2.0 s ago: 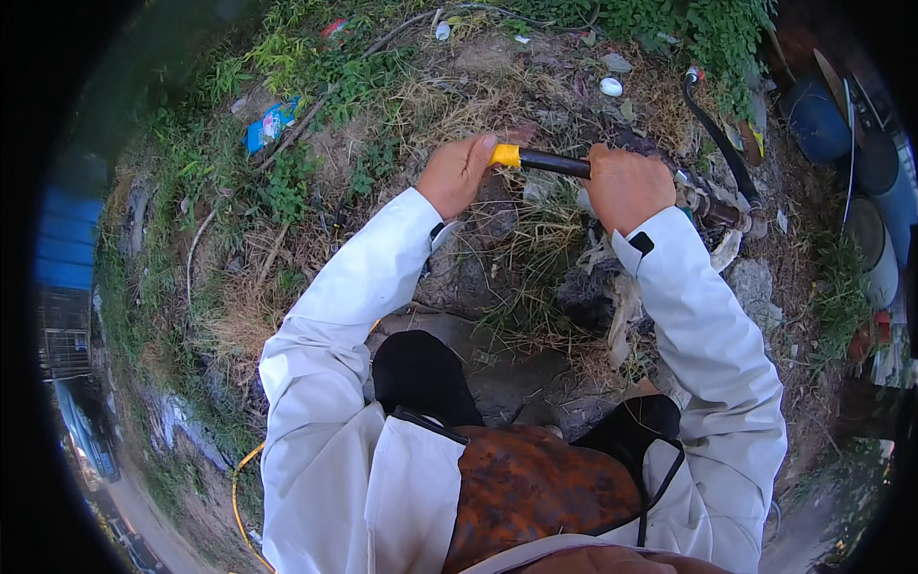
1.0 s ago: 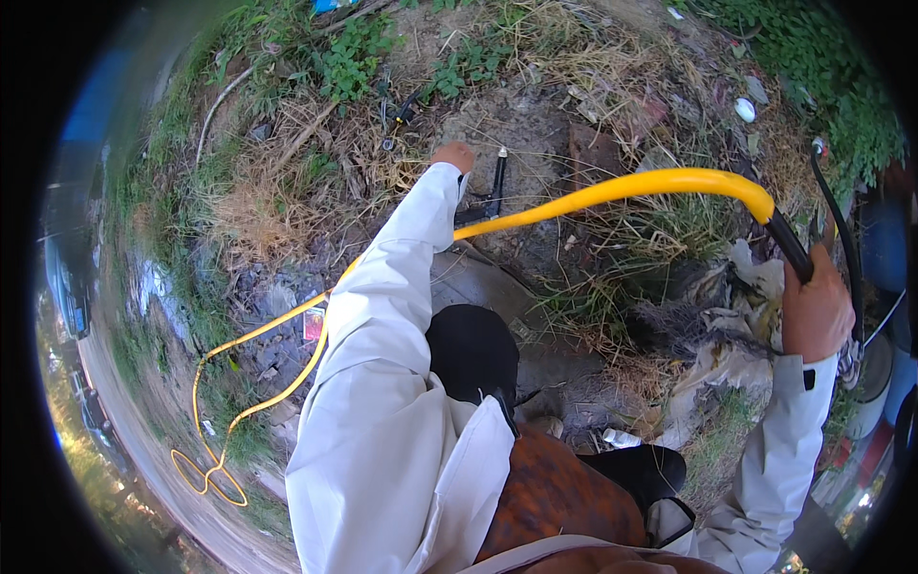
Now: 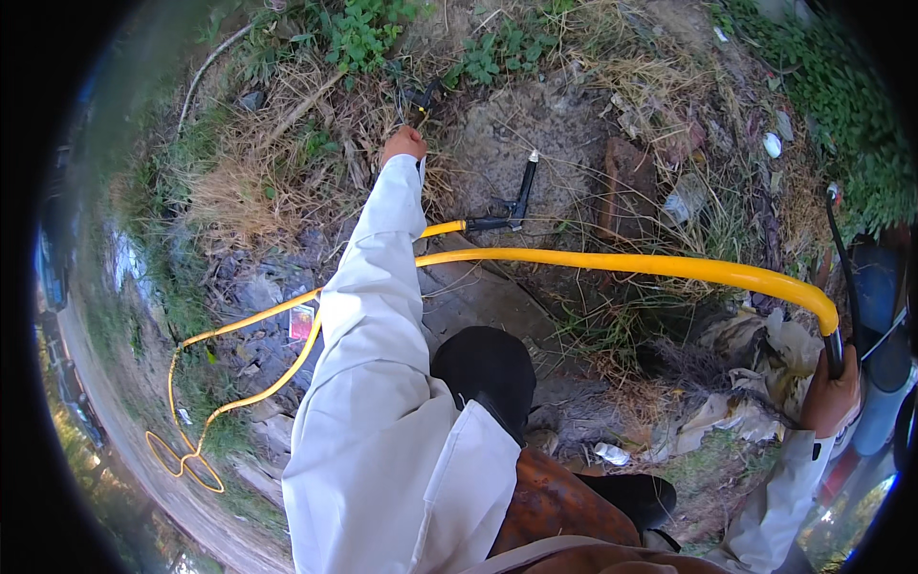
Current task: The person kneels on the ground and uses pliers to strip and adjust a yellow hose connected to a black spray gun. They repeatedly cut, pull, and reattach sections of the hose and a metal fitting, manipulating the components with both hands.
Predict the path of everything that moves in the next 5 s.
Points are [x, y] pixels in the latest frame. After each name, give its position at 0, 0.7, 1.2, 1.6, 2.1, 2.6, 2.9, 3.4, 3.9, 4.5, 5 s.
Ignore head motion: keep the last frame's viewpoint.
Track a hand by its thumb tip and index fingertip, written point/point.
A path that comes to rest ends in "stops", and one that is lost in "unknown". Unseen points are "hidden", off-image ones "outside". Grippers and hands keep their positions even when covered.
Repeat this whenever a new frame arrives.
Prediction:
black and yellow pliers: [425, 105] [410, 143] [463, 185] [483, 381] [552, 444] [589, 468] [640, 491] [847, 451] [886, 415] [861, 357] [790, 385]
looped metal wire: [403, 105] [411, 120] [464, 149] [484, 309] [634, 454] [744, 411] [795, 388] [826, 501] [879, 440] [889, 372] [848, 318]
left hand: [421, 143]/[414, 139] [375, 147]/[368, 143] [366, 201]/[350, 191] [337, 413]/[305, 415] [446, 497]/[425, 513] [502, 492]/[478, 520] [491, 546]/[448, 558] [704, 499]/[716, 518] [780, 379]/[789, 354] [772, 405]/[778, 393] [757, 355]/[764, 346]
right hand: [829, 355]/[849, 345] [824, 337]/[836, 339] [821, 336]/[834, 340] [738, 434]/[785, 403] [569, 459]/[564, 439] [592, 482]/[584, 456] [625, 484]/[651, 463] [811, 481]/[823, 442] [863, 435]/[875, 407] [832, 401]/[840, 367] [773, 416]/[786, 380]

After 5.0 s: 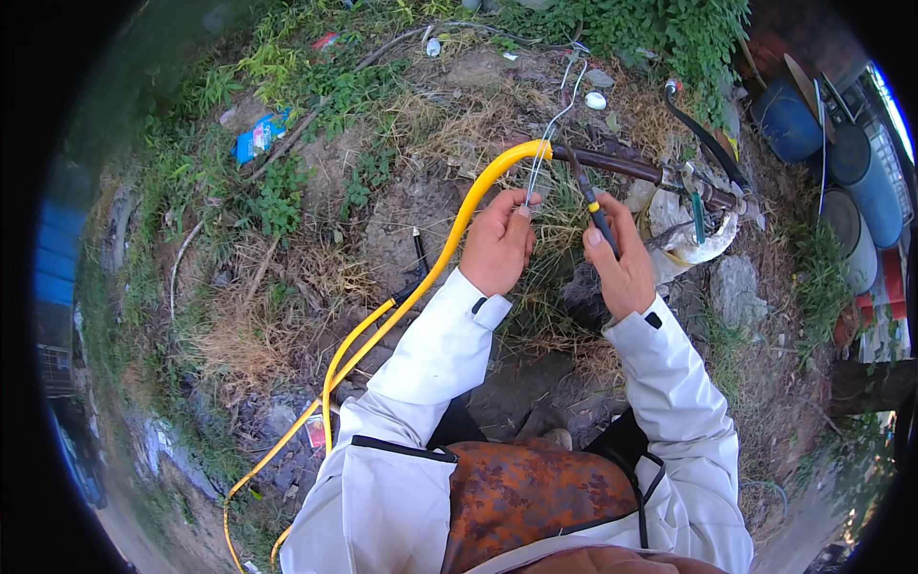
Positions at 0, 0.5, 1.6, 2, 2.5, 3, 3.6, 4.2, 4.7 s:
yellow hose: [468, 208] [468, 208] [468, 208] [468, 208] [468, 208] [468, 208] [468, 208] [468, 208] [552, 150]
black and yellow pliers: [592, 207] [586, 238] [575, 102] [561, 148] [556, 166] [583, 193] [576, 188] [558, 192] [581, 103]
looped metal wire: [551, 129] [558, 130] [545, 142] [538, 164] [545, 157] [552, 163] [548, 161] [544, 157] [544, 133]
left hand: [526, 212]/[539, 205] [535, 210]/[551, 204] [529, 206]/[551, 200] [531, 210]/[544, 204] [546, 195]/[537, 159] [556, 201]/[541, 169] [548, 178]/[546, 177] [546, 175]/[551, 191] [544, 190]/[542, 174]
right hand: [588, 232]/[593, 209] [568, 241]/[567, 231] [562, 98]/[555, 104] [551, 136]/[542, 144] [545, 143]/[536, 159] [567, 193]/[561, 189] [555, 190]/[554, 187] [547, 182]/[536, 191] [557, 98]/[557, 91]

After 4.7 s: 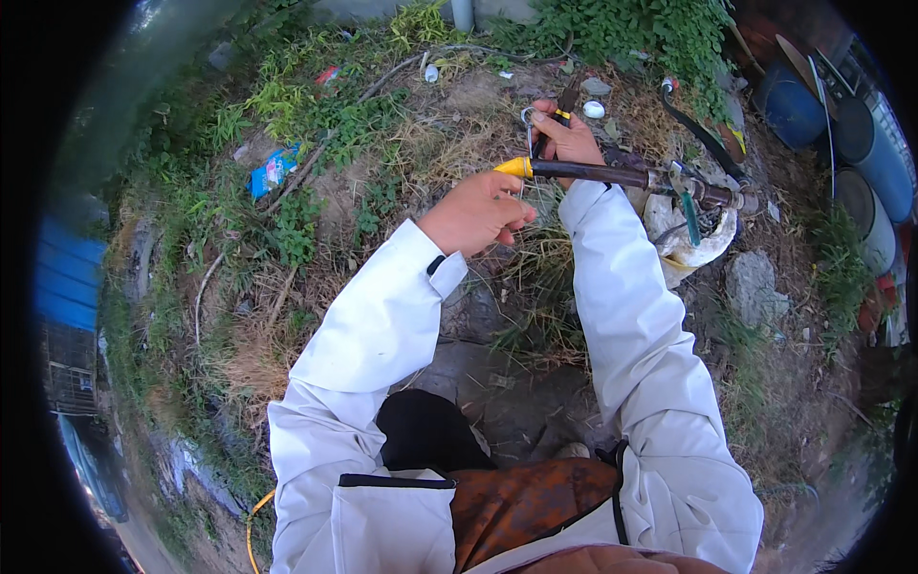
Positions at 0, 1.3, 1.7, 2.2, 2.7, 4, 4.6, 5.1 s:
yellow hose: [509, 168] [476, 212] [478, 215] [476, 215] [462, 276] [468, 222] [462, 225] [460, 229]
black and yellow pliers: [561, 115] [579, 258] [555, 222] [533, 200] [489, 201] [587, 242] [564, 146] [552, 159]
left hand: [524, 207]/[525, 191] [496, 174]/[518, 156] [506, 181]/[522, 154] [496, 160]/[511, 162] [508, 164]/[514, 163] [511, 149]/[510, 158] [518, 153]/[514, 155] [512, 139]/[519, 142]
right hand: [536, 113]/[536, 106] [561, 256]/[559, 263] [536, 226]/[541, 243] [516, 202]/[513, 221] [464, 182]/[460, 189] [600, 260]/[605, 235] [584, 129]/[576, 123] [579, 161]/[579, 158]

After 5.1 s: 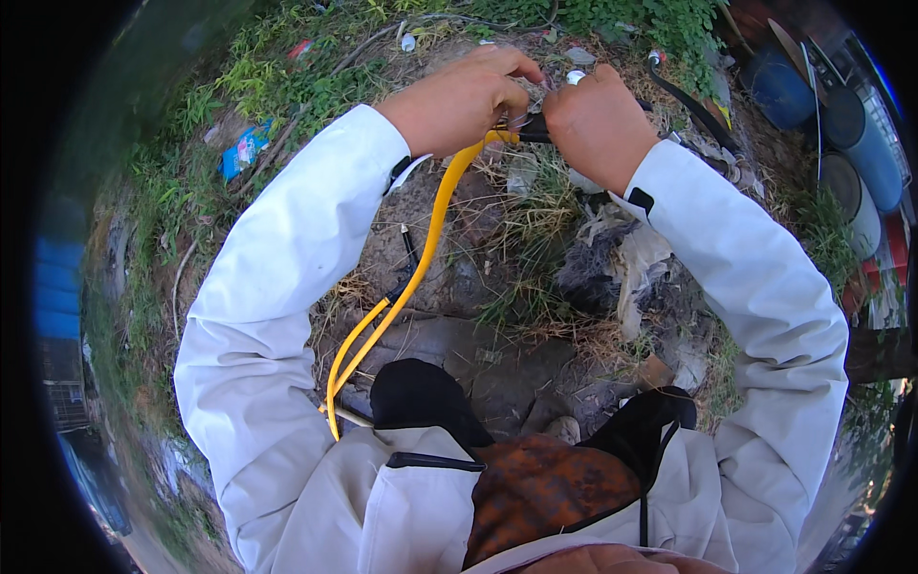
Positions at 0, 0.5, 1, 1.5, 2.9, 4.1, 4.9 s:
yellow hose: [442, 198] [440, 221] [371, 352] [431, 262] [417, 253] stops
black and yellow pliers: [542, 123] [530, 141] [523, 154] hidden [599, 347] [562, 239] [559, 205]
looped metal wire: [519, 119] [501, 93] [535, 105] [533, 124] [513, 130] [513, 130] [508, 136]
left hand: [500, 101]/[508, 105] [522, 109]/[480, 64] [512, 151]/[528, 97] [494, 157]/[538, 134] [540, 308]/[521, 273] [494, 248]/[526, 270] [496, 198]/[509, 211]
right hand: [571, 126]/[571, 123] [551, 155]/[554, 163] [518, 175]/[535, 173] [473, 175]/[476, 192] [601, 350]/[583, 353] [536, 244]/[541, 265] [538, 221]/[559, 238]

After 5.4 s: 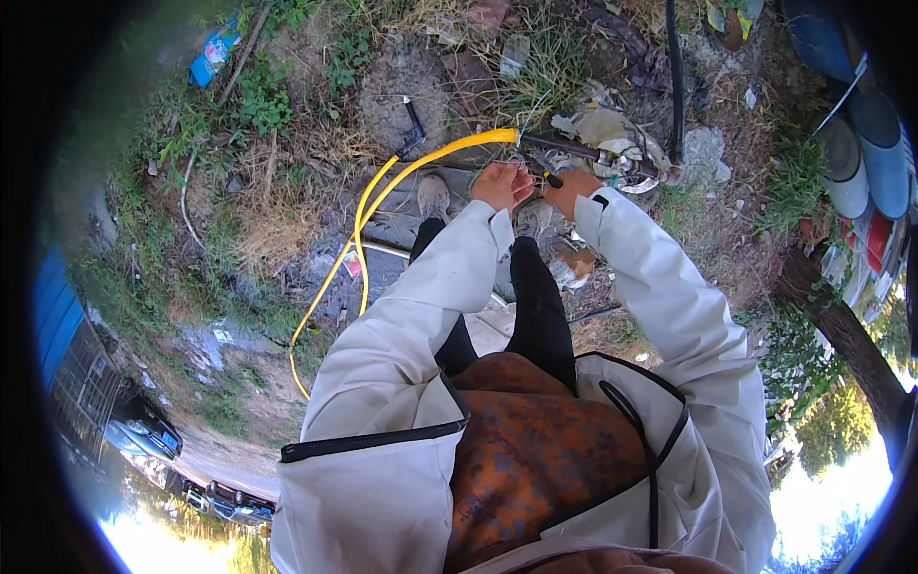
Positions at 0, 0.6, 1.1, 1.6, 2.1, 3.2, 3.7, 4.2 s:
black and yellow pliers: [546, 175] [527, 195] [519, 197] [516, 197] [513, 198] [466, 158] [486, 135] hidden
left hand: [512, 162]/[515, 166] [515, 167]/[501, 169] [527, 182]/[538, 203] [521, 175]/[521, 205] [527, 178]/[522, 203] [474, 174]/[443, 176] [468, 138]/[456, 137] [494, 113]/[485, 110]
right hand: [547, 189]/[562, 191] [531, 201]/[509, 209] [526, 201]/[505, 210] [525, 202]/[509, 206] [511, 211]/[510, 234] [623, 140]/[622, 139] stops

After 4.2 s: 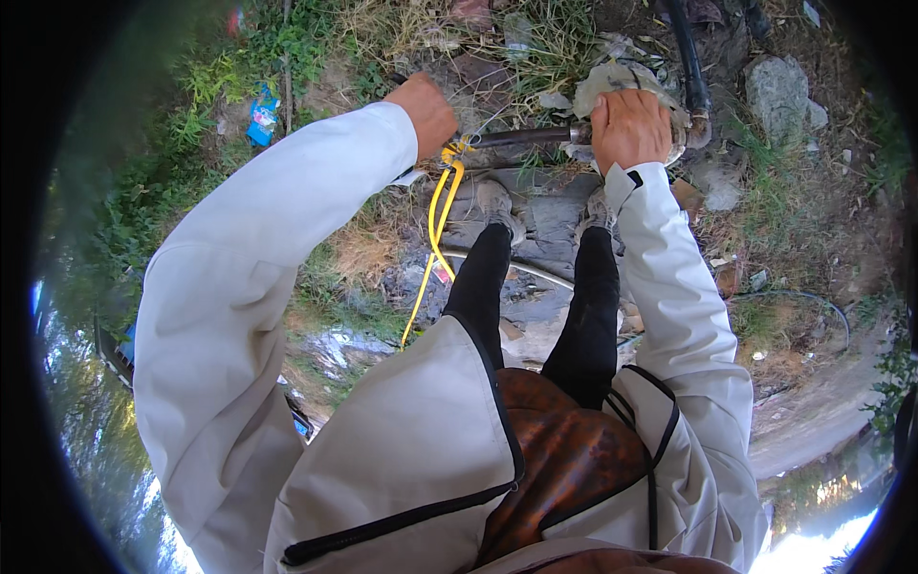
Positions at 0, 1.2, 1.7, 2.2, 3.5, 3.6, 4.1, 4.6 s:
yellow hose: [458, 174] [458, 174] [458, 174] hidden [480, 154] [480, 154] [488, 149] [487, 147]
black and yellow pliers: hidden hidden [439, 78] [461, 91] [519, 173] [515, 182] [487, 198] [481, 194]
looped metal wire: [465, 143] [484, 140] [468, 139] [487, 141] [489, 148] [489, 148] [489, 145] [493, 141]
left hand: [426, 131]/[419, 131] [455, 115]/[454, 111] [457, 137]/[465, 114] [485, 90]/[480, 109] [464, 157]/[466, 142] [465, 158]/[469, 143] stops
right hand: [602, 101]/[604, 99] [436, 68]/[450, 59] [425, 71]/[438, 58] [437, 75]/[423, 63] [517, 190]/[547, 213] [509, 197]/[533, 223] [477, 204]/[475, 228] [470, 201]/[463, 217]

